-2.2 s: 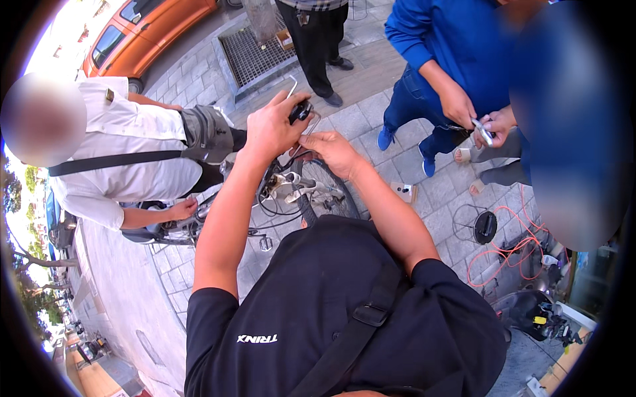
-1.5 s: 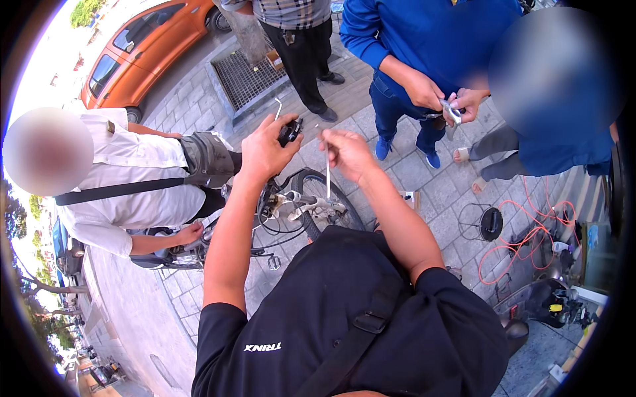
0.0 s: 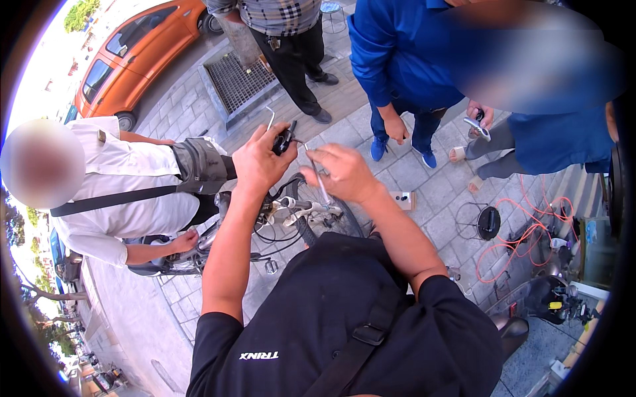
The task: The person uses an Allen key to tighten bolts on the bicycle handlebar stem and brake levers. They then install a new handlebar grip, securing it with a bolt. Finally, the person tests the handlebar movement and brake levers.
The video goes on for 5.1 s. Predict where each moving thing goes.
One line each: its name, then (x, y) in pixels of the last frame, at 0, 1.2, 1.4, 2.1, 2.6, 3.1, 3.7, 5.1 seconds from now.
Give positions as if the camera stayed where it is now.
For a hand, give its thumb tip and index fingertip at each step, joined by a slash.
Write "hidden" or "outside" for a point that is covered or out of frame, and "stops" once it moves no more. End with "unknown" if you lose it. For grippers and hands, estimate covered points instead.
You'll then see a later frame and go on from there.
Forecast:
silver mountain bicycle: (263, 223) (265, 197) (265, 198) (268, 187) (265, 196) (252, 225) stops
long silver Allen key: (316, 174) (310, 128) (306, 129) (289, 148) (283, 148) (295, 143) (310, 175) (295, 159)
right hand: (306, 171)/(310, 152) (325, 86)/(320, 109) (313, 89)/(313, 112) (276, 128)/(280, 138) (268, 135)/(269, 143) (297, 146)/(294, 132) (315, 138)/(306, 150) (296, 145)/(290, 156)

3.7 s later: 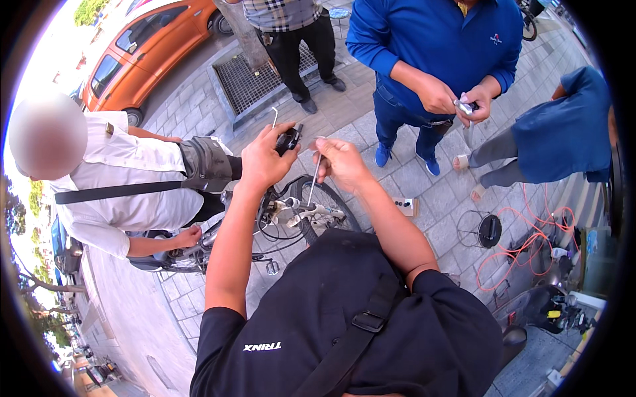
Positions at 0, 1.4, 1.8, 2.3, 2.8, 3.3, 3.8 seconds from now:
silver mountain bicycle: (260, 223) (258, 225) (257, 227) (231, 225) (226, 226) (227, 224) (258, 219)
long silver Allen key: (316, 175) (301, 159) (300, 178) (308, 180) (312, 172) (323, 158) (315, 162)
right hand: (322, 139)/(313, 150) (304, 145)/(297, 156) (302, 155)/(297, 162) (310, 155)/(303, 158) (310, 164)/(303, 173) (327, 174)/(317, 177) (313, 175)/(327, 183)

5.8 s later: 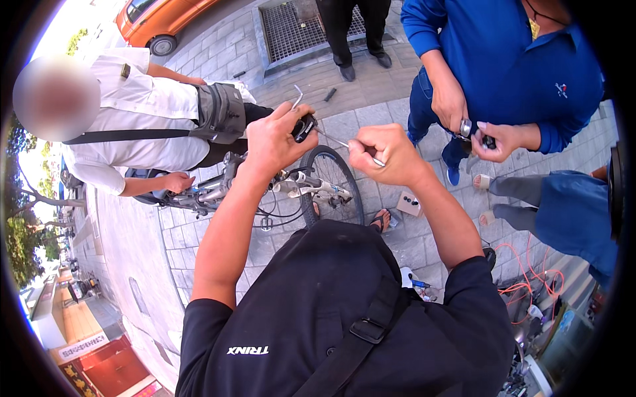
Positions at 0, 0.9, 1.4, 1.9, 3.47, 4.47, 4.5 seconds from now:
silver mountain bicycle: (263, 191) (259, 184) (251, 185) (260, 177) (252, 174) stops
long silver Allen key: (346, 146) (343, 140) (328, 137) (326, 180) (423, 288) (394, 302) (394, 303)
Allen key with black handle: (298, 96) (290, 93) (271, 111) (259, 106) hidden (390, 308) (390, 308)
black handlebar grip with bar end: (303, 128) (302, 124) (295, 132) (289, 131) hidden hidden hidden
small black end plug: hidden hidden hidden hidden (456, 229) (410, 201) (409, 201)
left hand: (312, 131)/(311, 112) (312, 130)/(308, 107) (302, 134)/(286, 114) (296, 129)/(282, 111) (426, 265)/(428, 267) (407, 210)/(409, 203) (407, 209)/(410, 202)
right hand: (353, 148)/(369, 154) (350, 139)/(362, 147) (331, 135)/(324, 108) (325, 182)/(325, 174) (422, 291)/(428, 278) (390, 302)/(389, 307) (390, 303)/(389, 307)

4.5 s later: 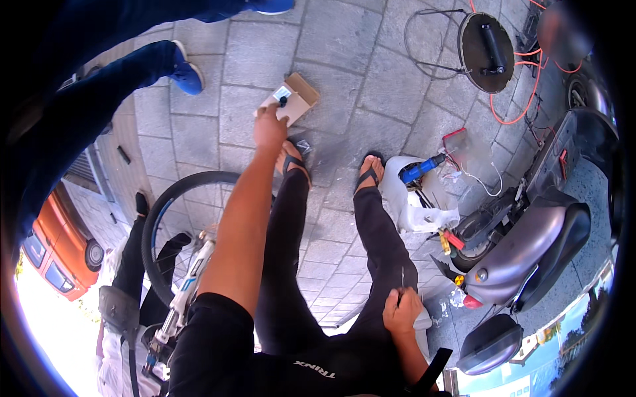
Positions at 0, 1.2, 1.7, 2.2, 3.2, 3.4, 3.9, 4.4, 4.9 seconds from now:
silver mountain bicycle: (184, 290) (184, 290) (184, 290) (184, 290) (186, 310) (185, 305) (192, 303) (201, 300) (198, 299)
long silver Allen key: (402, 281) outside outside outside outside outside outside stops
Allen key with black handle: (399, 298) outside outside outside outside outside outside outside outside
small black end plug: (277, 106) outside outside outside (130, 388) (130, 385) (143, 395) outside outside
left hand: (288, 119)/(279, 106) outside outside outside outside outside outside outside outside
right hand: (393, 292)/(398, 295) outside outside outside outside outside outside outside outside

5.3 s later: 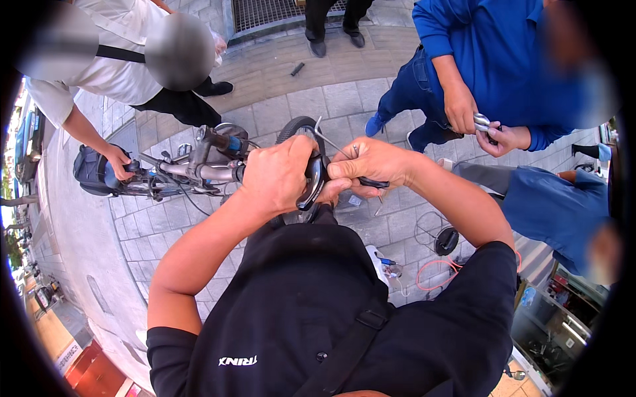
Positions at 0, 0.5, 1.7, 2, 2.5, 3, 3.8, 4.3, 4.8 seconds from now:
silver mountain bicycle: (207, 171) (217, 173) (210, 172) (210, 170) (213, 165) (220, 160) (217, 156) (210, 156) (203, 160)
long silver Allen key: (332, 144) (334, 140) (336, 114) (381, 82) (362, 82) (418, 69) (423, 88) (425, 96) (395, 124)
Allen key with black handle: (373, 184) (374, 178) (364, 155) (362, 146) (334, 152) (373, 142) (384, 151) (389, 155) (351, 188)
black handlebar grip with bar end: (313, 181) (320, 181) (313, 176) (313, 171) (318, 165) (322, 152) (320, 146) (314, 140) (310, 151)
left hand: (339, 183)/(308, 154) (346, 179)/(307, 157) (338, 174)/(311, 144) (328, 171)/(312, 140) (310, 162)/(308, 130) (312, 156)/(306, 123) (311, 155)/(302, 125) (325, 165)/(312, 117) (334, 160)/(334, 141)
right hand: (329, 168)/(341, 182) (334, 163)/(344, 178) (333, 123)/(339, 151) (370, 87)/(364, 127) (347, 89)/(338, 127) (399, 77)/(378, 111) (395, 83)/(378, 109) (401, 95)/(395, 127) (357, 140)/(357, 165)

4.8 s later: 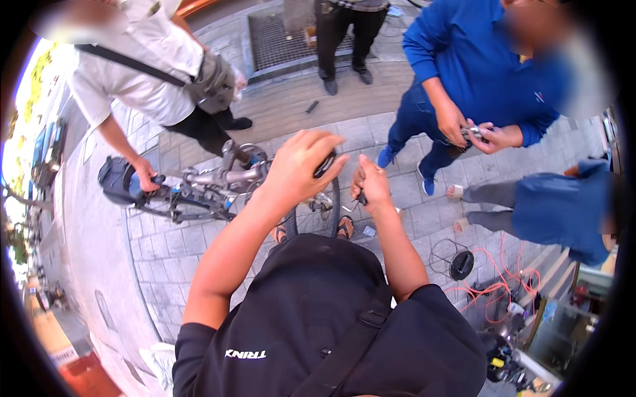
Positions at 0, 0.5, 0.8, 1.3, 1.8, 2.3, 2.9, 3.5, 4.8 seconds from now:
silver mountain bicycle: (227, 181) (218, 186) (214, 186) (251, 184) (245, 188) (264, 171) (255, 169) (265, 160) hidden
long silver Allen key: (394, 135) (378, 159) (379, 170) (402, 238) (402, 301) (399, 329) (400, 309) (400, 302) (356, 357)
Allen key with black handle: (361, 198) (370, 201) (372, 211) (373, 263) (371, 310) (383, 334) (382, 318) (377, 312) (345, 354)
black handlebar grip with bar end: (324, 164) (345, 152) (334, 153) (268, 51) (268, 51) (268, 51) (268, 51) (268, 51) hidden
left hand: (342, 160)/(341, 142) (349, 147)/(347, 141) (322, 173)/(315, 137) (214, 178)/(215, 164) (223, 166)/(220, 160) (240, 122)/(221, 133) (270, 112)/(258, 124) (270, 114)/(250, 111) (458, 270)/(466, 263)
right hand: (365, 155)/(366, 177) (369, 157)/(373, 179) (372, 169)/(375, 190) (393, 232)/(386, 247) (397, 293)/(387, 303) (407, 323)/(397, 329) (406, 309)/(396, 314) (395, 299)/(387, 304) (356, 356)/(354, 355)

